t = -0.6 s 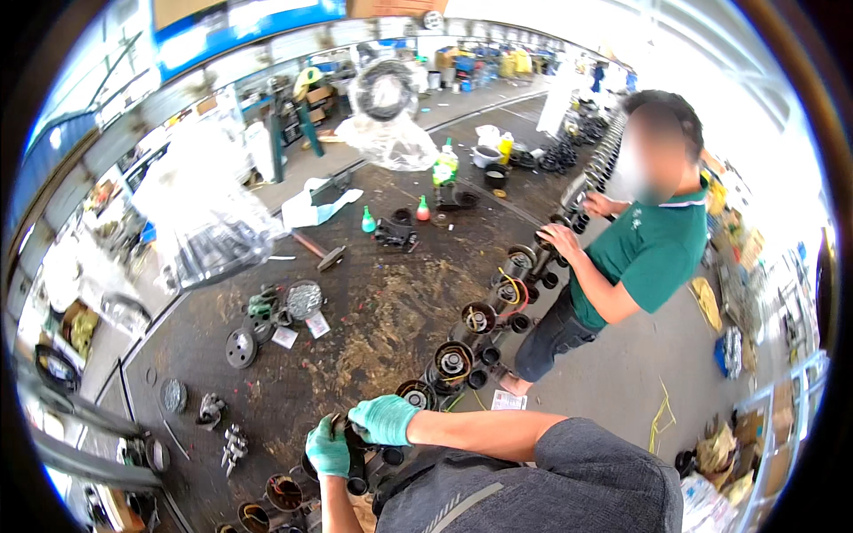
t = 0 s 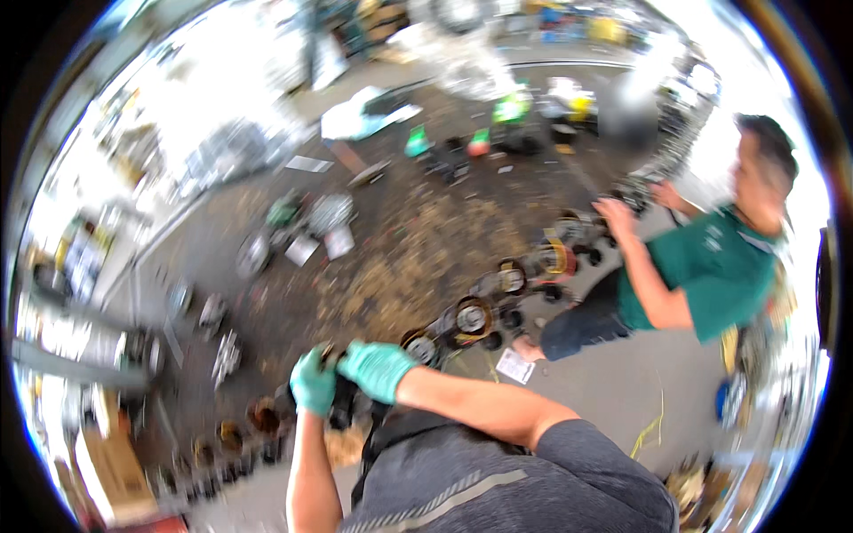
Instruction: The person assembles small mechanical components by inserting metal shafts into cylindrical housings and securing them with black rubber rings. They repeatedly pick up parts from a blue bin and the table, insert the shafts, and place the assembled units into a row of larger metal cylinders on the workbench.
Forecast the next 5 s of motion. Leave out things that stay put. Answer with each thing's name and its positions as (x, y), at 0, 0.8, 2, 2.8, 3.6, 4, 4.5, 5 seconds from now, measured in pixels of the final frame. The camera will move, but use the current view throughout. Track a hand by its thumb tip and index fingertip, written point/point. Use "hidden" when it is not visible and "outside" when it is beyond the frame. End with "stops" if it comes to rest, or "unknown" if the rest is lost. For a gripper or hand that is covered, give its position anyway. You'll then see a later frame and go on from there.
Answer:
metal rotor shaft with bearings: (229, 352) (229, 352) (242, 362) (348, 419) (426, 413) (401, 426) (371, 415) (326, 385)
metal rotor shaft with bearings: (224, 365) (224, 365) (228, 385) (328, 429) (236, 434) (229, 440) stops
black cylindrical motor housing: (339, 373) (373, 365) (349, 380) (359, 377) stops
black cylindrical motor housing: hidden (293, 404) (293, 404) (293, 404) (293, 404) (293, 404) (309, 397) (305, 400)
left hand: (334, 356)/(329, 347) (350, 358)/(339, 339) (245, 397)/(248, 357) (332, 440)/(308, 413) (234, 443)/(222, 420) (304, 431)/(293, 396) (314, 417)/(312, 399) (301, 385)/(303, 374)
right hand: (358, 375)/(350, 371) (371, 398)/(366, 375) (311, 393)/(312, 366) (334, 436)/(335, 415) (409, 431)/(412, 407) (389, 446)/(382, 418) (362, 438)/(368, 406) (309, 404)/(309, 371)

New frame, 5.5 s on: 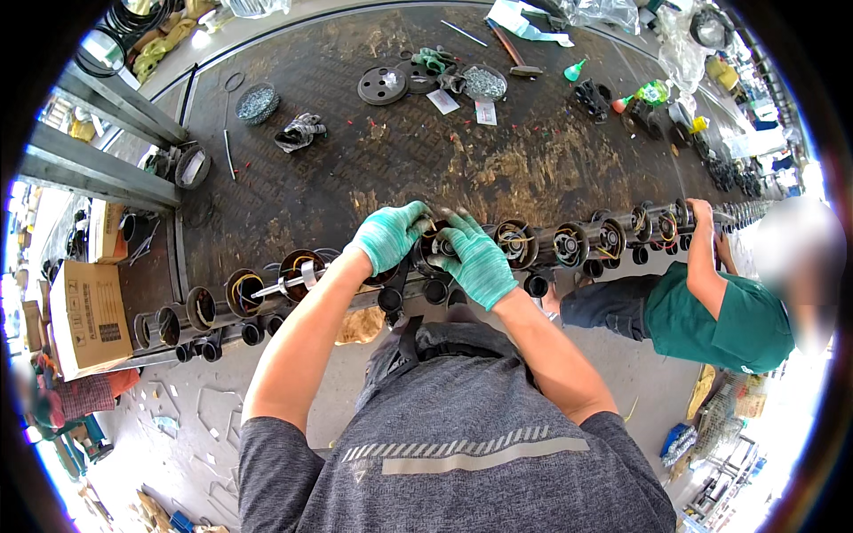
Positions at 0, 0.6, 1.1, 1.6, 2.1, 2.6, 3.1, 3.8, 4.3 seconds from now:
black cylindrical motor housing: (514, 244) (514, 244) (514, 244) (514, 244) (557, 246) (548, 249) (564, 247) stops
black cylindrical motor housing: (435, 249) (445, 251) (447, 266) (473, 265) (548, 251) (552, 255) (561, 258) (576, 264) (576, 264)
left hand: (424, 224)/(424, 215) (427, 225)/(427, 216) (430, 237)/(425, 224) (427, 276)/(435, 220) (488, 278)/(507, 223) (481, 283)/(502, 237) (482, 283)/(501, 237) (487, 292)/(505, 229) (490, 271)/(491, 228)
right hand: (437, 259)/(445, 227) (439, 309)/(443, 298) (455, 320)/(452, 309) (513, 315)/(515, 305) (514, 291)/(516, 283) (502, 284)/(509, 277) (534, 330)/(534, 328) (534, 341)/(533, 341) (507, 382)/(511, 373)

